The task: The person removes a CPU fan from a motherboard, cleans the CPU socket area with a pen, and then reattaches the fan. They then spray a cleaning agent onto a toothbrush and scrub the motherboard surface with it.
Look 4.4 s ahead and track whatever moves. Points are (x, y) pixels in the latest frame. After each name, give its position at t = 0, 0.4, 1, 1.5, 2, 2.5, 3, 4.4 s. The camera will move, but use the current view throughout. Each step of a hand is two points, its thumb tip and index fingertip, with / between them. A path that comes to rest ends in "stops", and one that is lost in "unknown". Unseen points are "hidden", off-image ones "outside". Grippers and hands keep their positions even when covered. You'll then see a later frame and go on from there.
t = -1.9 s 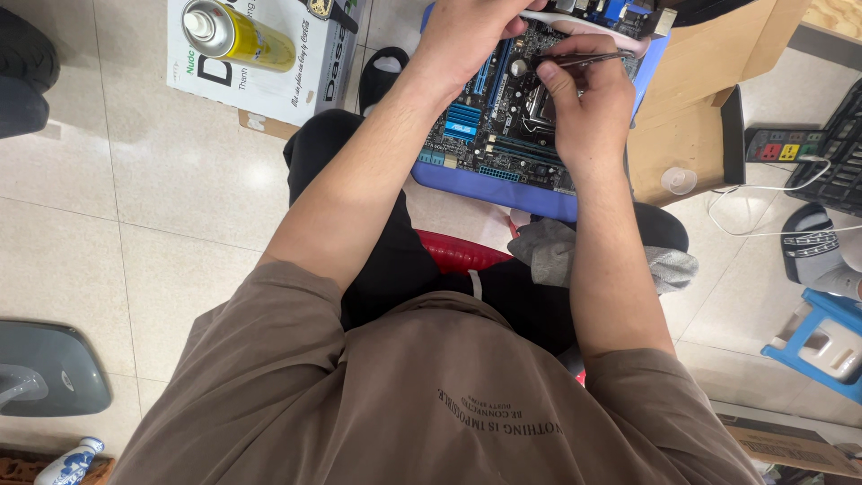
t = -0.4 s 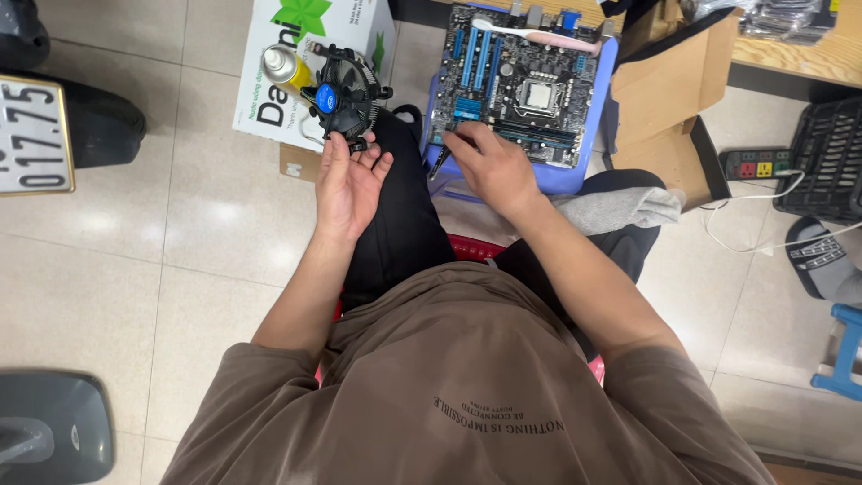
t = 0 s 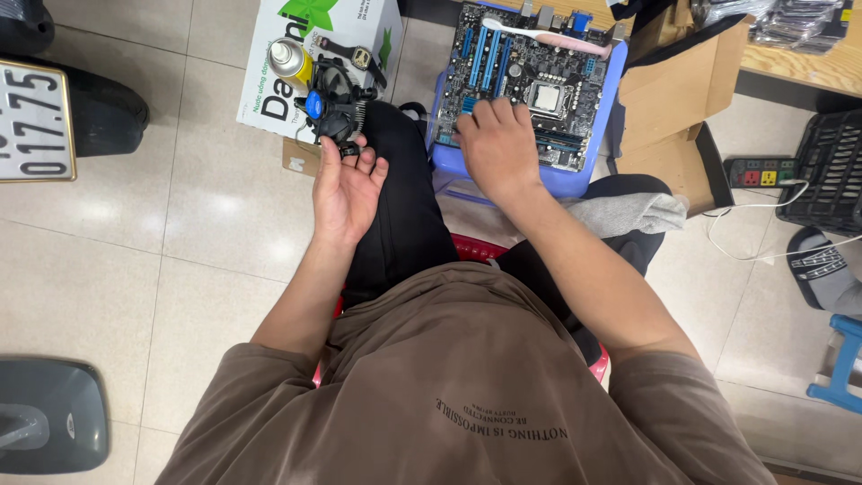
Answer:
black CPU fan with blue label: (333, 104) (339, 104) (341, 97) (547, 54) (576, 48) (562, 11) (575, 68) (562, 89)
thin dark pen-like tool: (440, 125) (438, 122) (447, 121) (472, 135) stops
left hand: (324, 140)/(342, 134) (329, 139)/(349, 135) (331, 133)/(352, 132) (517, 86)/(511, 89) (557, 62)/(540, 74) (535, 30)/(535, 41) (553, 76)/(539, 84) (538, 78)/(535, 71)
right hand: (456, 138)/(468, 125) (449, 141)/(461, 127) (453, 140)/(467, 126) (601, 79)/(610, 60) (601, 69)/(615, 49) (661, 61)/(651, 59) (599, 73)/(611, 47) (595, 77)/(596, 65)

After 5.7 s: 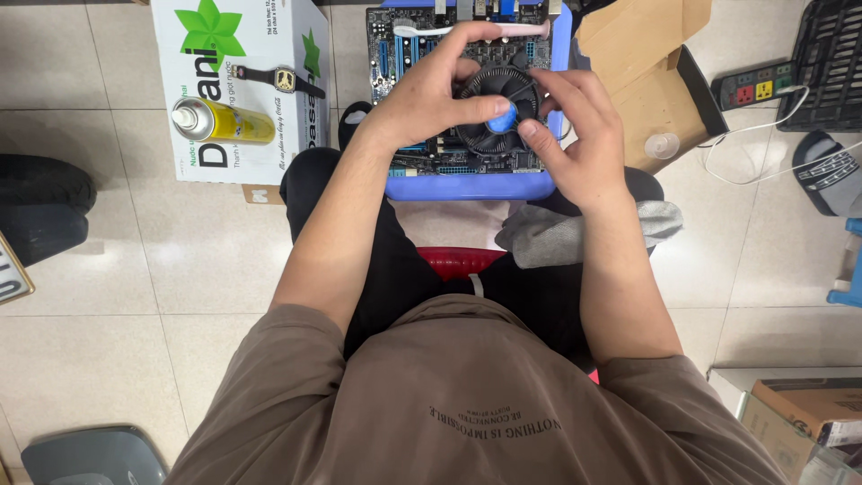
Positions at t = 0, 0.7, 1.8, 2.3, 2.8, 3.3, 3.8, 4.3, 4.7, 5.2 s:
black CPU fan with blue label: (497, 110) (491, 94) (495, 97) (489, 102) (495, 97) stops
left hand: (504, 107)/(506, 37) (463, 30)/(468, 24) (399, 48)/(363, 32) (387, 19)/(370, 18) (458, 57)/(369, 12) (460, 63)/(365, 11) (459, 60)/(364, 9) (459, 120)/(365, 62) stops
right hand: (521, 124)/(533, 72) (491, 137)/(519, 71) (494, 128)/(526, 60) (462, 48)/outside (533, 57)/(581, 15) (528, 65)/(555, 32) (529, 63)/(557, 32) (525, 124)/(552, 78) (521, 125)/(545, 76) (519, 124)/(537, 81)

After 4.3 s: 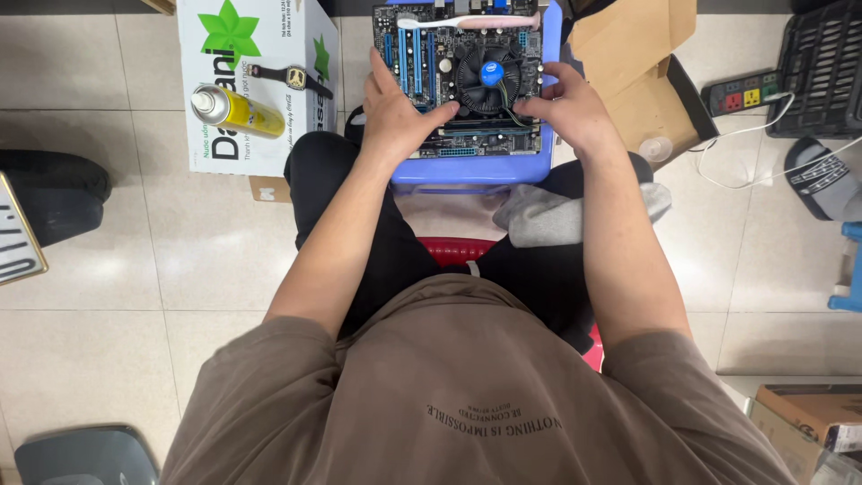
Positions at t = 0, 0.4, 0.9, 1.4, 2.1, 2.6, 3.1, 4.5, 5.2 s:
right hand: (517, 105)/(543, 66) (515, 107)/(537, 66) (513, 108)/(529, 71) (525, 96)/(529, 99) (517, 104)/(523, 103) (512, 104)/(527, 110) (514, 105)/(521, 98) stops

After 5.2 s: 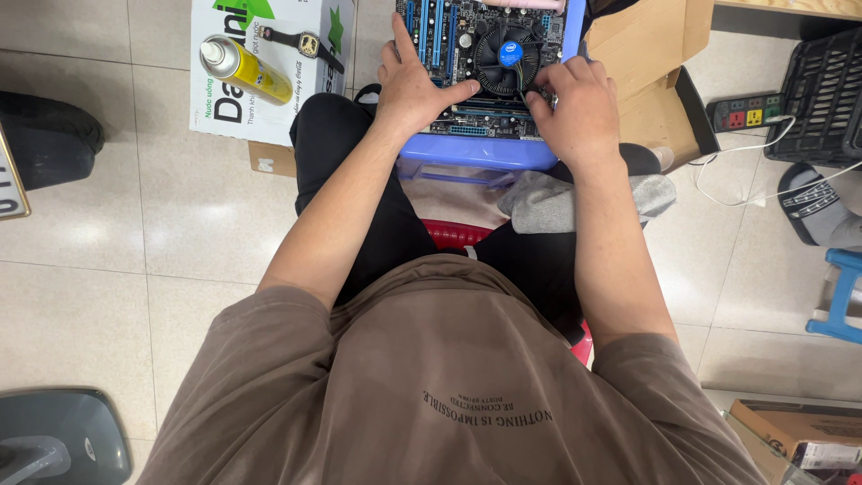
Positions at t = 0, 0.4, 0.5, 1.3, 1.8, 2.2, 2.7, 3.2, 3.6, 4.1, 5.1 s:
left hand: (478, 85)/(394, 13) (478, 86)/(394, 14) (478, 86)/(394, 14) (480, 85)/(399, 16) (467, 62)/(410, 6) (456, 11)/outside (479, 22)/outside (470, 16)/outside (488, 30)/(487, 22) (471, 33)/(485, 16) (481, 34)/(476, 25)
right hand: (531, 95)/(541, 85) (527, 91)/(543, 93) (535, 84)/(545, 87) (534, 93)/(556, 78) (553, 77)/(567, 62) (561, 15)/(586, 10) (539, 34)/(559, 25) (538, 33)/(558, 28) (538, 32)/(557, 26) (536, 30)/(555, 25) (537, 24)/(554, 23)

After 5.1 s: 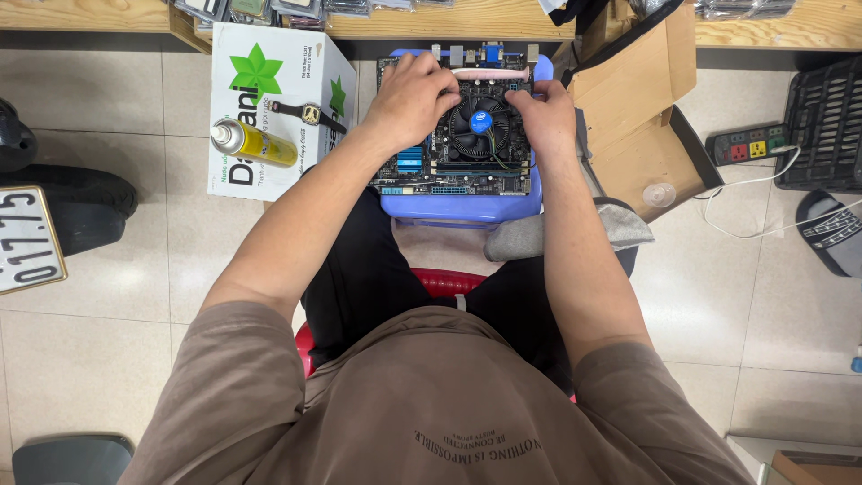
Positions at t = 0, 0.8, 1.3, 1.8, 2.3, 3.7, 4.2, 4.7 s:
black CPU fan with blue label: (480, 127) (483, 125) (480, 139) (485, 163) stops
black and blue motherboard: (453, 125) (456, 124) (457, 133) (460, 158) stops
left hand: (459, 103)/(455, 95) (456, 102)/(393, 54) (455, 118)/(382, 80) (459, 142)/(386, 115) stops
right hand: (509, 92)/(529, 87) (506, 93)/(531, 87) (509, 112)/(537, 113) (528, 126)/(539, 130) (521, 128)/(522, 128) (520, 136)/(512, 133) (525, 141)/(522, 134) (520, 139)/(524, 134)

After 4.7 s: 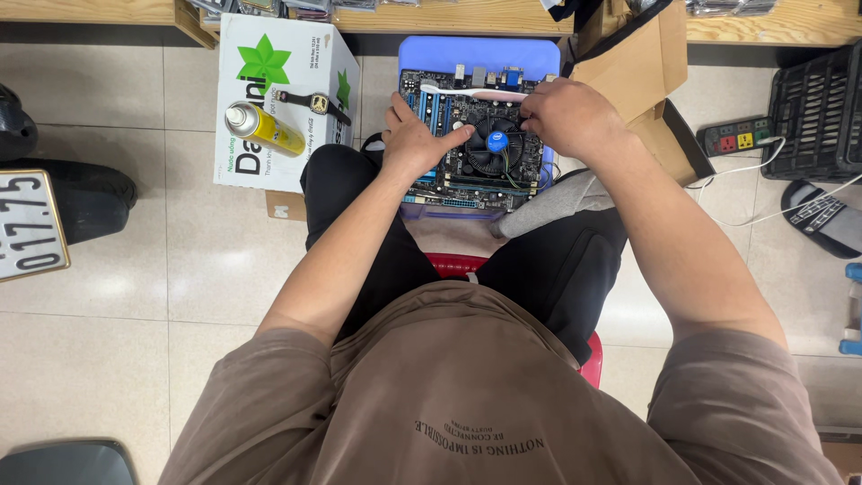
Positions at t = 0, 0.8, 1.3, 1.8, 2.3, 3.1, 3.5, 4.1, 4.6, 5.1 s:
left hand: (472, 126)/(393, 94) (471, 127)/(394, 95) (471, 127)/(393, 95) (471, 128)/(393, 96) (470, 128)/(393, 96) (472, 128)/(394, 96) (471, 128)/(392, 96) (470, 113)/(390, 90) (459, 104)/(464, 88) (468, 111)/(473, 105)
right hand: (526, 123)/(529, 118) (527, 122)/(525, 114) (523, 124)/(530, 116) (527, 126)/(522, 117) (529, 117)/(538, 123) (522, 121)/(545, 119) (529, 112)/(541, 116) (533, 108)/(541, 116) (535, 103)/(557, 86) (471, 159)/(488, 124)

